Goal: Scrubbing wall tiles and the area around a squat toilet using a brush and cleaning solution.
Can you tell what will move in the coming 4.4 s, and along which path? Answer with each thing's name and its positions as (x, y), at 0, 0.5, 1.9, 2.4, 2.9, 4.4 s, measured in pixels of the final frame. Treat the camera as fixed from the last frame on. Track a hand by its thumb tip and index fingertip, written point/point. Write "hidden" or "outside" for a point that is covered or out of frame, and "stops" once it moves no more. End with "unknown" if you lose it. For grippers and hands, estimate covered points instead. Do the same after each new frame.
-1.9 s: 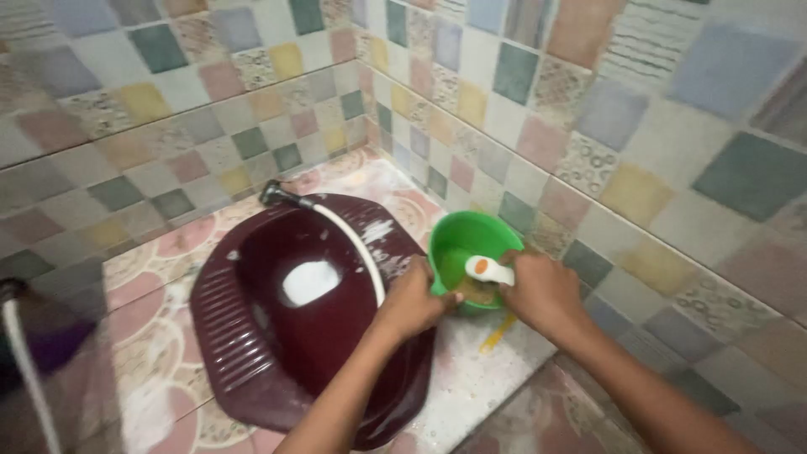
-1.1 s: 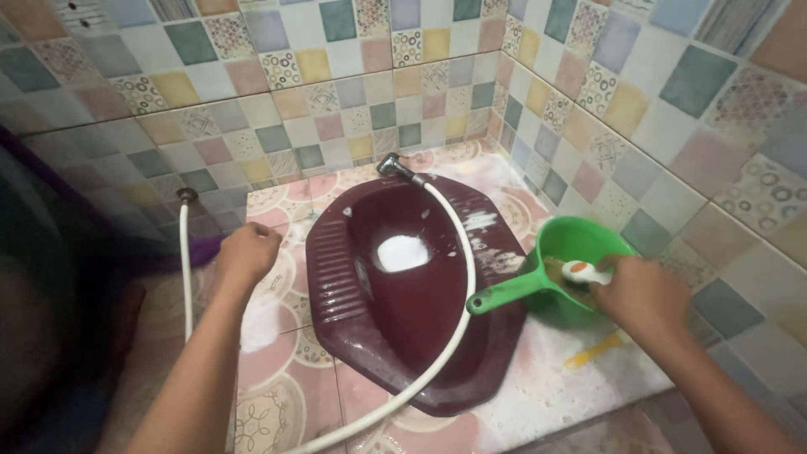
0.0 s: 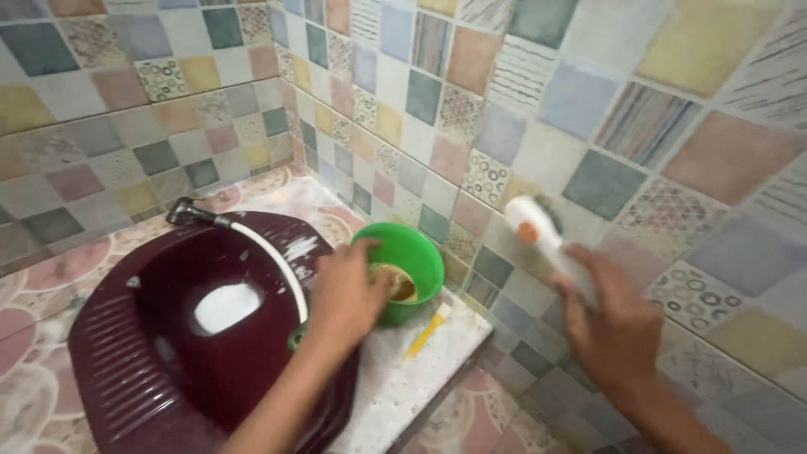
white scrub brush with orange cap: (542, 240) (644, 216) (538, 250) (594, 247) (581, 223) (573, 258)
left hand: (388, 274)/(373, 242) (513, 305)/(501, 287) (367, 298)/(355, 290) (370, 296)/(353, 281) (370, 297)/(357, 292) (371, 302)/(356, 294)
right hand: (560, 280)/(574, 252) (671, 258)/(683, 241) (566, 282)/(571, 261) (634, 292)/(634, 269) (628, 270)/(616, 255) (600, 297)/(604, 275)

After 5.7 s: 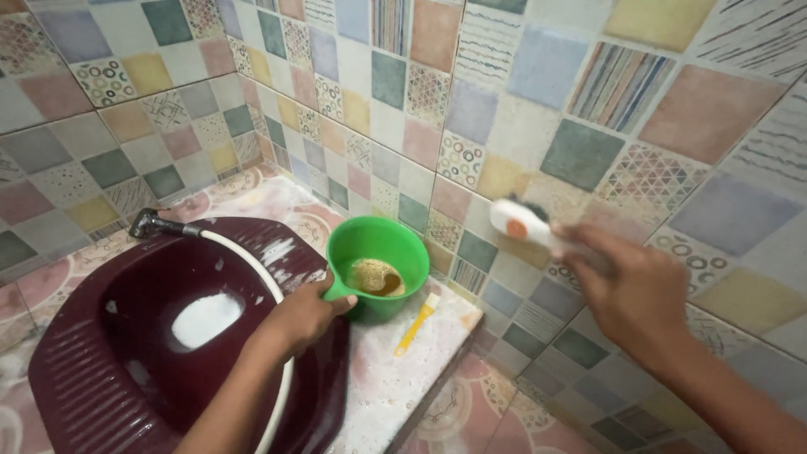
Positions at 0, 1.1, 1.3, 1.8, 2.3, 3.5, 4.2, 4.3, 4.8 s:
white scrub brush with orange cap: (528, 227) (555, 244) (557, 209) (580, 198) (569, 213) (515, 197) (513, 285) (538, 270) (533, 295)
right hand: (561, 254)/(563, 231) (592, 280)/(589, 258) (596, 244)/(602, 227) (619, 231)/(623, 213) (625, 270)/(609, 238) (557, 226)/(559, 225) (553, 308)/(544, 291) (579, 306)/(569, 288) (574, 327)/(567, 304)

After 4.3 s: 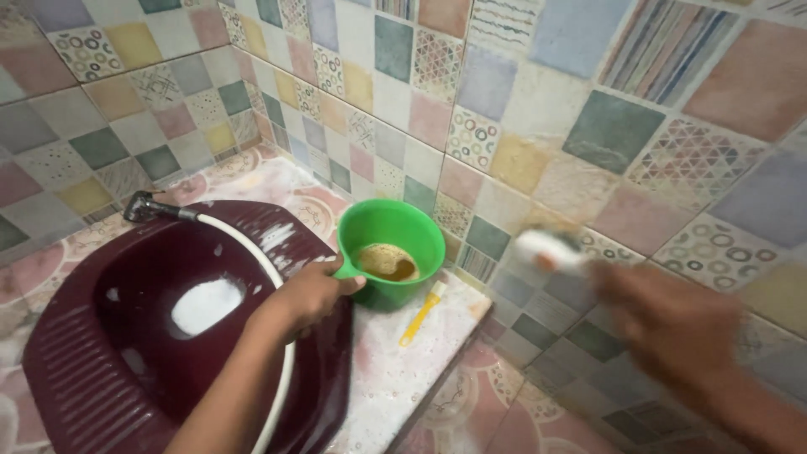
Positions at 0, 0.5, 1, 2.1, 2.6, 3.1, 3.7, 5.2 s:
white scrub brush with orange cap: (554, 256) (545, 282) (539, 256) (605, 156) (516, 127) (557, 47) (522, 152) (588, 134)
left hand: (362, 280)/(357, 278) (364, 278)/(351, 270) (360, 281)/(340, 260) (359, 278)/(351, 283) (362, 280)/(358, 285) (361, 280)/(354, 288) (361, 279)/(352, 283) (368, 290)/(361, 277)
right hand: (597, 295)/(587, 276) (589, 316)/(583, 292) (588, 286)/(578, 265) (653, 206)/(661, 185) (531, 179)/(537, 154) (579, 90)/(592, 74) (555, 194)/(555, 170) (622, 174)/(643, 146)

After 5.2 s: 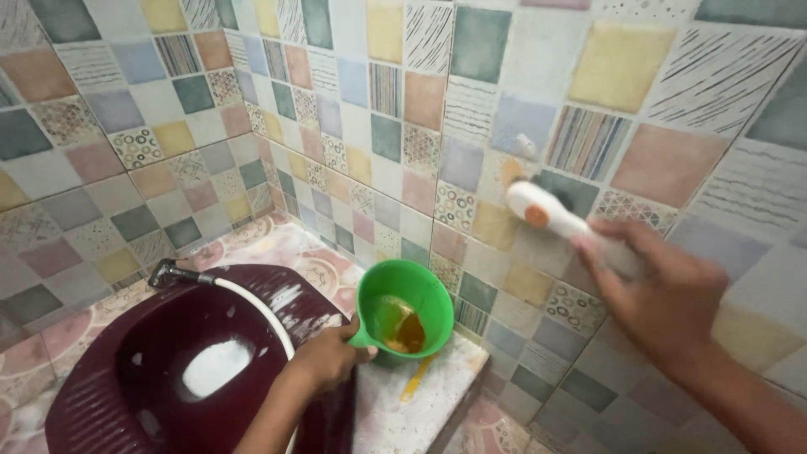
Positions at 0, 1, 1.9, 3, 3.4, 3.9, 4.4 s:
white scrub brush with orange cap: (551, 216) (524, 182) (535, 181) (491, 201) (505, 176) (500, 177) (532, 171)
right hand: (582, 247)/(596, 225) (549, 217)/(563, 201) (555, 214)/(570, 199) (522, 227)/(538, 218) (532, 208)/(548, 190) (522, 212)/(532, 202) (557, 210)/(571, 199)

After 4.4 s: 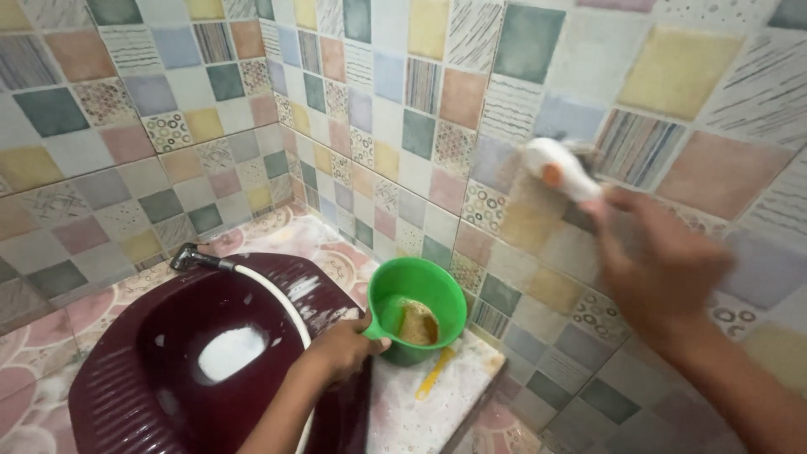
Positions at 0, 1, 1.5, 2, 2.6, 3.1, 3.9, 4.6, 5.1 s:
green plastic water dipper: (416, 309) (415, 307) (416, 308) (412, 309) (421, 316) (431, 355) (357, 321) (363, 321) (357, 325)
white scrub brush with orange cap: (565, 174) (550, 202) (584, 229) (640, 271) (528, 348) (453, 365) (474, 221) (421, 249) (417, 250)
left hand: (386, 344)/(383, 341) (386, 342)/(378, 336) (387, 341)/(380, 338) (381, 340)/(379, 327) (388, 344)/(373, 318) (383, 365)/(369, 367) (318, 321)/(290, 346) (329, 337)/(308, 332) (316, 343)/(307, 364)
right hand: (589, 214)/(604, 204) (584, 234)/(598, 219) (624, 266)/(640, 253) (682, 317)/(702, 293) (553, 360)/(564, 348) (464, 376)/(468, 353) (488, 254)/(493, 231) (434, 263)/(436, 247) (429, 263)/(434, 252)

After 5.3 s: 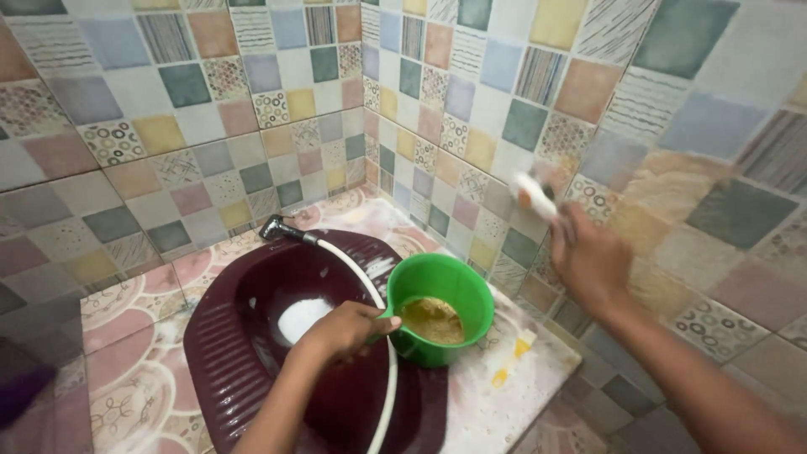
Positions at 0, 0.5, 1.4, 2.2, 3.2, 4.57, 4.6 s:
green plastic water dipper: (436, 309) (419, 301) (412, 300) (414, 302) (426, 301) (404, 275) (404, 276)
white scrub brush with orange cap: (536, 198) (534, 209) (435, 206) (456, 223) (447, 270) (444, 226) (442, 233)
left hand: (398, 322)/(393, 330) (378, 315)/(377, 320) (372, 318)/(370, 323) (374, 317)/(371, 323) (386, 314)/(371, 308) (381, 297)/(357, 288) (381, 297)/(356, 288)
right hand: (551, 222)/(558, 212) (545, 230)/(550, 214) (448, 220)/(451, 215) (466, 240)/(471, 228) (466, 277)/(479, 273) (466, 245)/(458, 223) (466, 252)/(455, 232)

